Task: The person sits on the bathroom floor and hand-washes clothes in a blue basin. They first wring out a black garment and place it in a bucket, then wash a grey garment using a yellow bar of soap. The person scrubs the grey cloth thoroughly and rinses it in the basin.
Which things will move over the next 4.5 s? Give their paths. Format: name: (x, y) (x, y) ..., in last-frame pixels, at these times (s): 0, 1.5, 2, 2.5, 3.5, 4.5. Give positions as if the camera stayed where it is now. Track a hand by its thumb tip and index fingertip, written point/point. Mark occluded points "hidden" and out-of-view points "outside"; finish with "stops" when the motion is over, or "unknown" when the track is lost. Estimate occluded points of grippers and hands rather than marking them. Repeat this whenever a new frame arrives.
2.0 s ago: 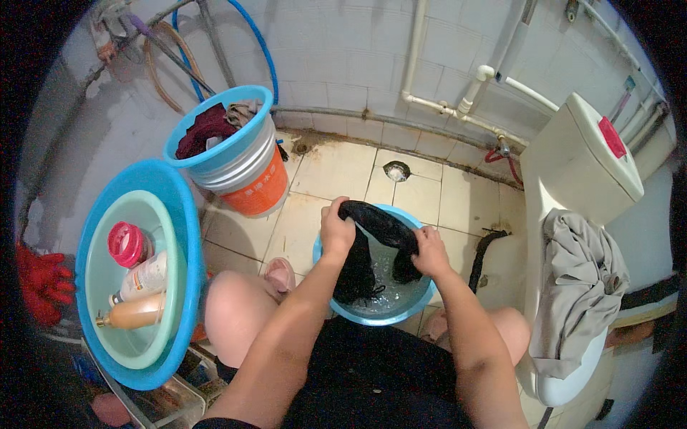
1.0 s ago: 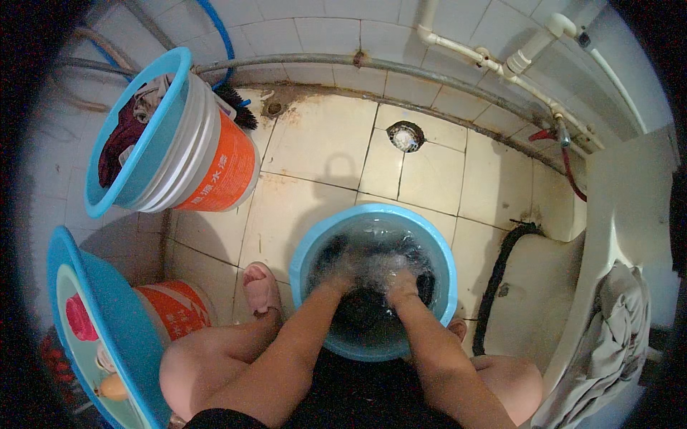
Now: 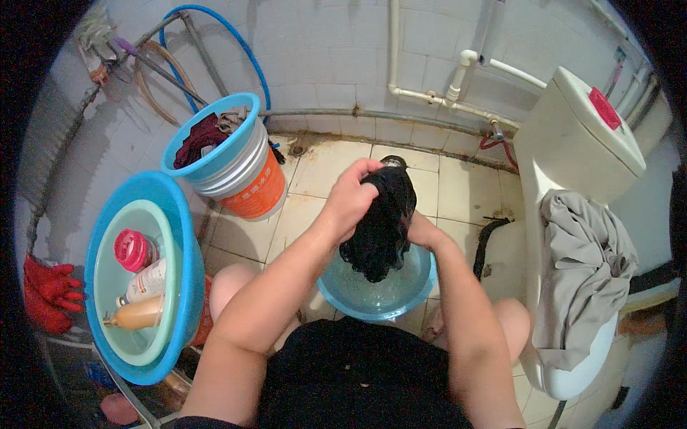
black garment: (383, 223) (374, 255) (376, 253) (376, 253) (388, 232) (387, 214)
small light blue wash basin: (377, 277) (377, 277) (378, 264) (375, 258) (366, 255) (366, 255)
left hand: (379, 189)/(387, 169) (334, 258)/(338, 239) (332, 269)/(337, 247) (333, 266)/(337, 246) (396, 199)/(388, 169) (383, 196)/(394, 198)
right hand: (390, 226)/(389, 203) (412, 259)/(428, 227) (427, 259)/(437, 262) (426, 248)/(436, 249) (388, 207)/(398, 170) (387, 209)/(402, 200)

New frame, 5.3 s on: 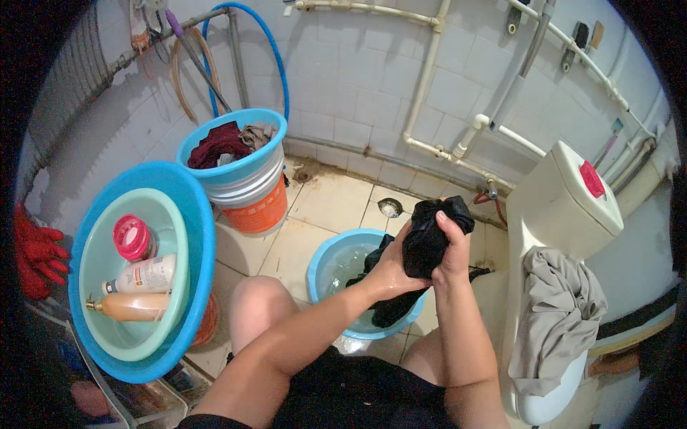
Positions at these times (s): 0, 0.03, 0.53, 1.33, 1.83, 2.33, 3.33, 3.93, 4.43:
black garment: (427, 241) (429, 240) (448, 232) (398, 229) (420, 226) (424, 218) (394, 190) (397, 191) (409, 208)
left hand: (436, 282)/(418, 224) (436, 281)/(419, 225) (406, 237)/(403, 222) (396, 218)/(396, 194) (413, 249)/(405, 191) (423, 241)/(424, 211) (400, 201)/(386, 185) (403, 214)/(388, 194) (409, 249)/(407, 230)
right hand: (436, 213)/(437, 206) (438, 214)/(439, 206) (506, 224)/(511, 207) (385, 257)/(415, 211) (421, 225)/(428, 206) (428, 214)/(432, 194) (422, 212)/(408, 208) (451, 221)/(405, 207) (450, 217)/(436, 208)

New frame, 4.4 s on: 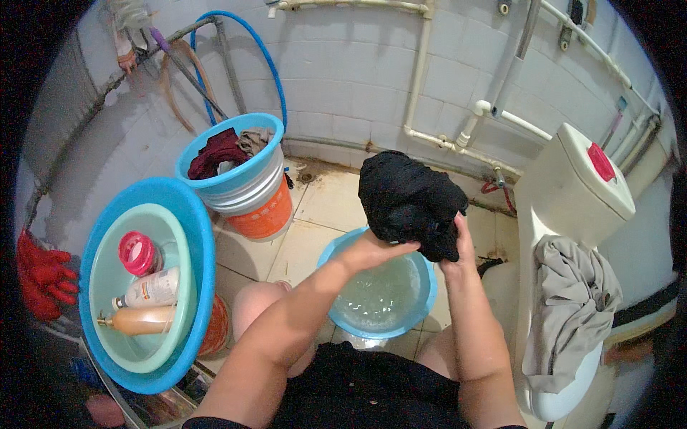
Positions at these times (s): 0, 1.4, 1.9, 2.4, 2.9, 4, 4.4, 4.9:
black garment: (412, 204) (420, 261) (409, 253) (401, 215) (396, 205) (404, 246) (429, 226) (418, 215)
left hand: (414, 248)/(411, 227) (411, 302)/(428, 278) (407, 240)/(406, 219) (351, 181)/(373, 175) (348, 177)/(361, 170) (390, 211)/(408, 185) (382, 194)/(400, 197) (383, 202)/(390, 202)
right hand: (455, 211)/(440, 202) (414, 240)/(406, 235) (418, 231)/(407, 232) (441, 224)/(415, 218) (464, 219)/(424, 207) (453, 223)/(417, 224) (476, 213)/(470, 206) (469, 212)/(453, 197)

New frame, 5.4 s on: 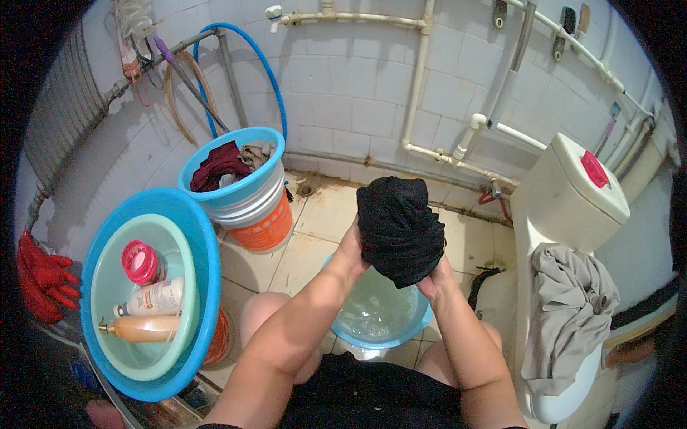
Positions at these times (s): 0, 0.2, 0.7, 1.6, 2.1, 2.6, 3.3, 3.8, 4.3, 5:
black garment: (399, 231) (397, 229) (403, 230) (422, 268) (409, 244) (383, 231) (380, 234) (321, 172) (223, 111) (217, 164)
left hand: (372, 204)/(395, 205) (370, 209)/(395, 209) (375, 218)/(391, 219) (413, 290)/(430, 265) (394, 261)/(407, 231) (368, 209)/(341, 182) (360, 225)/(353, 210) (306, 166)/(284, 154) (213, 112)/(189, 132) (391, 244)/(391, 232)
right hand: (437, 230)/(414, 226) (442, 232)/(413, 226) (448, 226)/(432, 217) (430, 227)/(421, 230) (435, 219)/(426, 221) (418, 229)/(401, 227) (408, 242)/(415, 219) (399, 248)/(400, 235) (392, 250)/(389, 240) (423, 255)/(421, 247)

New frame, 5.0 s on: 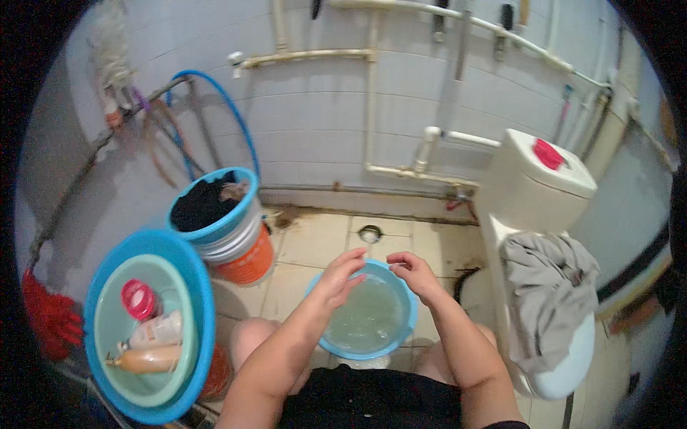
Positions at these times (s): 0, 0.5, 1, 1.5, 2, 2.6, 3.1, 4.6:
grey garment: (547, 292) (542, 289) (545, 252) (376, 256) (346, 247) (325, 247) (327, 266) (338, 253)
left hand: (362, 260)/(362, 249) (359, 256)/(363, 248) (362, 259)/(366, 250) (343, 257)/(347, 237) (270, 206)/(279, 196) (232, 208)/(241, 188) (284, 213)/(303, 200) (304, 220)/(324, 214)
right hand: (394, 266)/(391, 259) (555, 286)/(579, 263) (587, 213)/(584, 206) (476, 195)/(464, 184) (448, 217)/(443, 210) (446, 233)/(450, 211) (377, 295)/(381, 255) (380, 298)/(374, 284)

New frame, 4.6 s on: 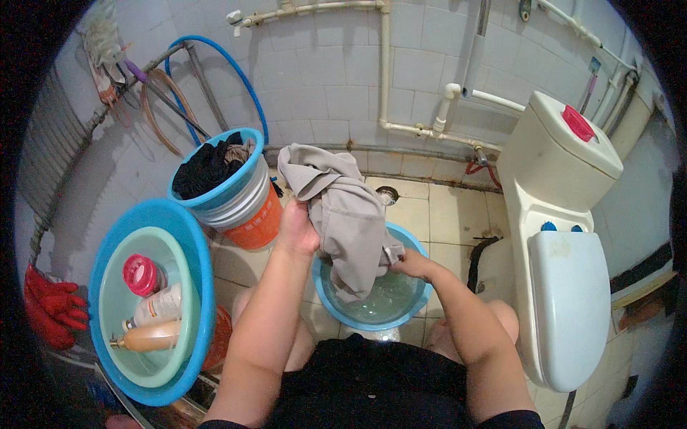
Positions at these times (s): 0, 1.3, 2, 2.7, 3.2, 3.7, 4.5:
grey garment: (346, 214) (384, 227) (379, 235) (366, 247) (357, 235) (369, 254) (412, 237)
left hand: (307, 178)/(330, 170) (324, 194)/(347, 192) (318, 190)/(341, 191) (299, 202)/(342, 195) (281, 184)/(316, 170) (328, 220)/(312, 223) (385, 247)/(386, 224)
right hand: (393, 264)/(387, 249) (452, 195)/(455, 198) (464, 202)/(468, 189) (385, 228)/(389, 214) (388, 249)/(388, 222) (400, 252)/(390, 246) (451, 199)/(427, 189)

